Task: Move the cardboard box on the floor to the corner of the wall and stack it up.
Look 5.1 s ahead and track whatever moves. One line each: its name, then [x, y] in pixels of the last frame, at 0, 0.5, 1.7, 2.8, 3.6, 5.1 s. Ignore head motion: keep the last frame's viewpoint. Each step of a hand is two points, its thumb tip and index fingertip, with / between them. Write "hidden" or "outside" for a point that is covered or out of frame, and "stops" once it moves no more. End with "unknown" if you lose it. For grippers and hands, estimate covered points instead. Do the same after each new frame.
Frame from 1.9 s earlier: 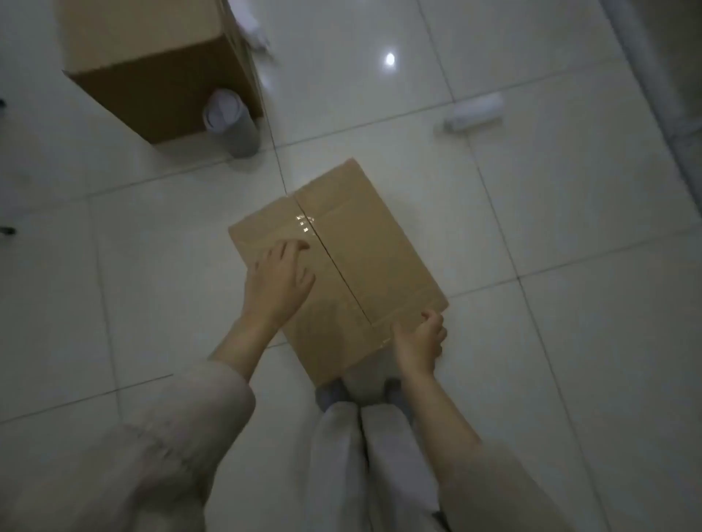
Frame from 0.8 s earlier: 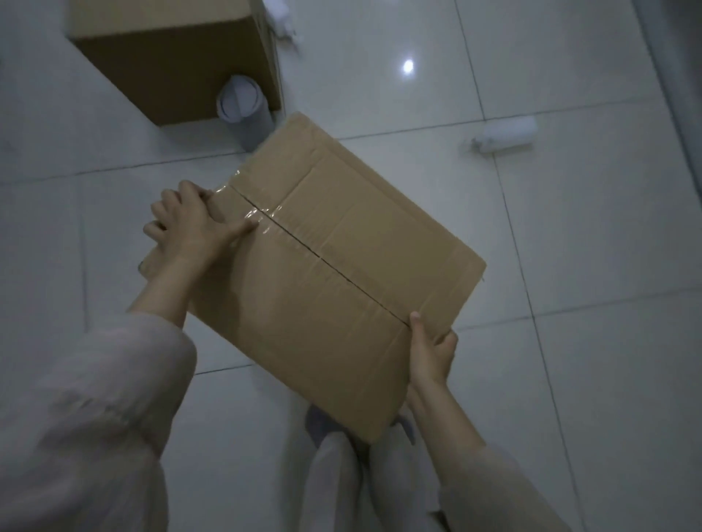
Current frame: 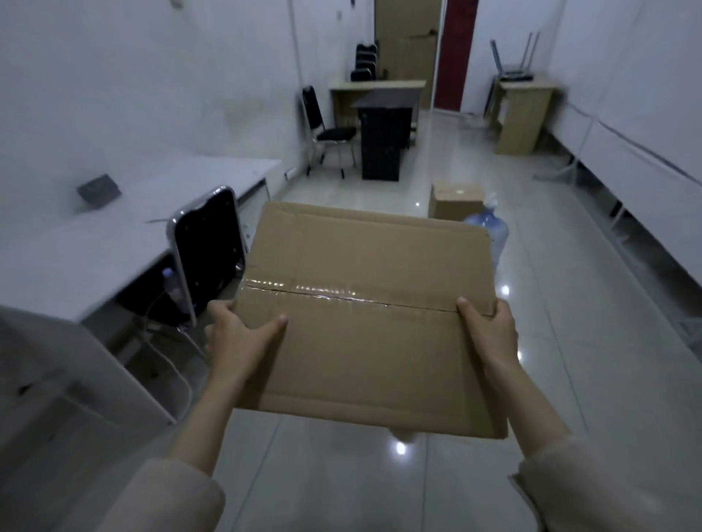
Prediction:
taped brown cardboard box: [367, 313] [340, 176] [302, 105] [281, 115] [258, 175] [262, 197]
left hand: [282, 307]/[234, 298] [280, 182]/[245, 184] [268, 100]/[256, 105] [256, 111]/[249, 119] [243, 181]/[241, 186] [235, 145]/[234, 145]
right hand: [456, 289]/[472, 290] [399, 144]/[411, 148] [332, 85]/[339, 88] [298, 103]/[300, 104] [264, 164]/[265, 166] [248, 138]/[246, 140]

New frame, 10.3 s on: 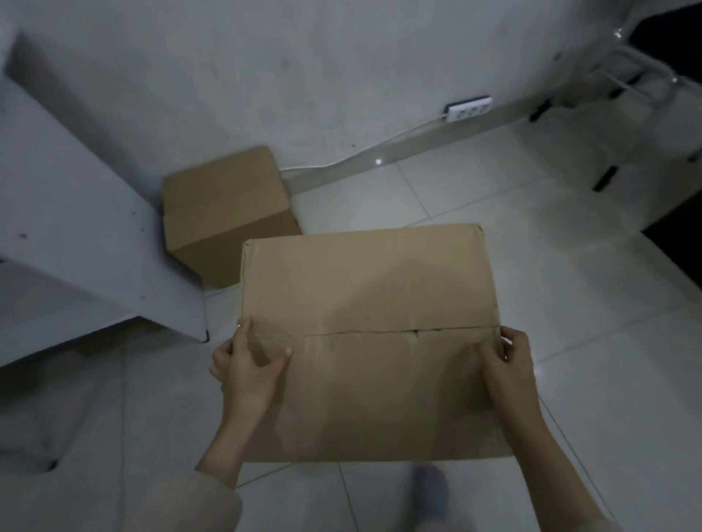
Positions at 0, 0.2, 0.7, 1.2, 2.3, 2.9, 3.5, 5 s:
taped brown cardboard box: [371, 342] [320, 307] [275, 291] [270, 294] outside stops
left hand: [287, 347]/[248, 318] [244, 317]/[206, 297] [228, 298]/[201, 298] [214, 296]/[215, 286] unknown
right hand: [483, 342]/[495, 325] [405, 276]/[413, 263] [330, 250]/[335, 244] [310, 256]/[319, 253] unknown

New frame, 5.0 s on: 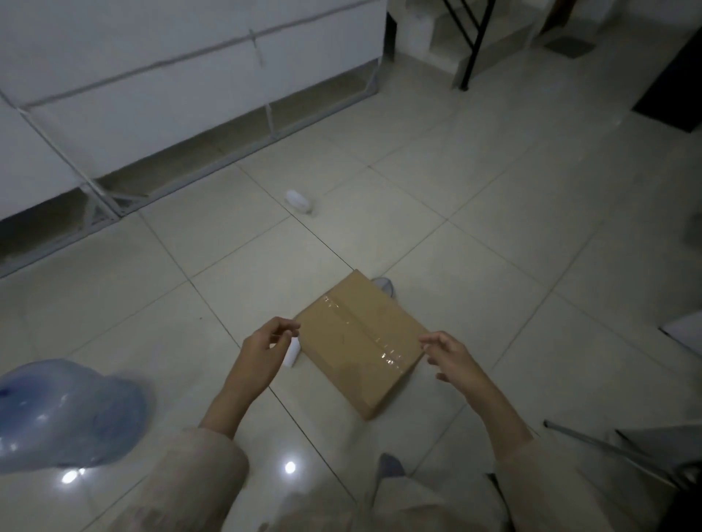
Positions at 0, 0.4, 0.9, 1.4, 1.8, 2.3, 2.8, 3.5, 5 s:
taped cardboard box with black print: [360, 340] [360, 340] [360, 340] [363, 334] [354, 318] [287, 342] outside hidden hidden
left hand: [286, 331]/[301, 327] [333, 302]/[342, 300] [338, 301]/[335, 290] [337, 308]/[324, 303] [319, 298]/[297, 296] [210, 356]/[190, 373] outside unknown
right hand: [425, 346]/[416, 344] [443, 348]/[447, 343] [401, 358]/[418, 364] [393, 357]/[408, 363] [397, 329]/[411, 331] [348, 321]/[359, 306] outside unknown

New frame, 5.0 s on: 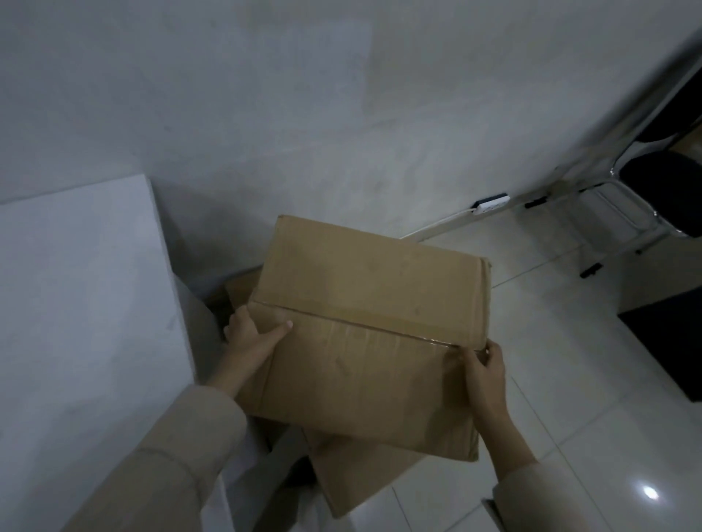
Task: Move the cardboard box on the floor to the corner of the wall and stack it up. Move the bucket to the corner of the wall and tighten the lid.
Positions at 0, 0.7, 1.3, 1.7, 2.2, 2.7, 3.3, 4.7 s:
taped cardboard box with black print: [367, 335] [336, 341] [378, 371] stops
left hand: [294, 320]/[256, 308] [278, 335]/[267, 311] [375, 405]/[381, 387] outside unknown
right hand: [466, 349]/[479, 337] [402, 349]/[421, 347] [464, 412]/[454, 391] outside unknown

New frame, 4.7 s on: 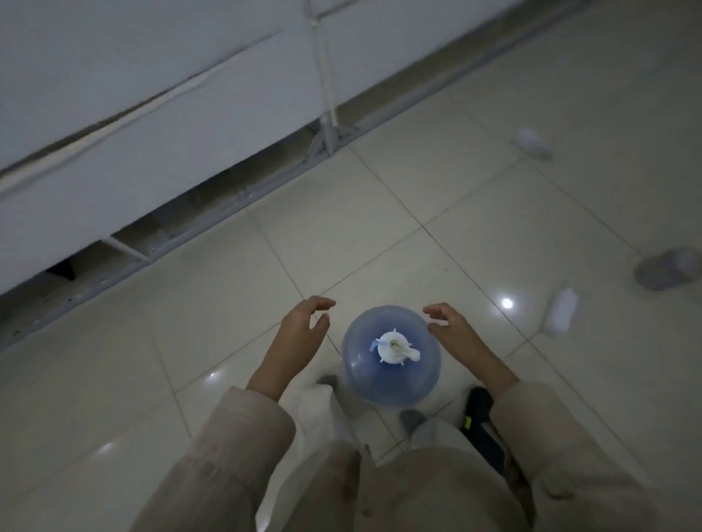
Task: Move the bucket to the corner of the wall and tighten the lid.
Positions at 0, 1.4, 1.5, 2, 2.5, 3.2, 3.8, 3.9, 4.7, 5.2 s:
blue water jug with white tap lid: [392, 355] [391, 356] [391, 359] [397, 436] outside outside outside outside hidden hidden
left hand: [326, 310]/[336, 298] [402, 364]/[406, 358] [402, 366]/[407, 358] [413, 498]/[417, 486] outside outside unknown
right hand: [429, 327]/[424, 313] [408, 343]/[405, 351] [409, 349]/[405, 357] [426, 493]/[419, 489] outside outside unknown

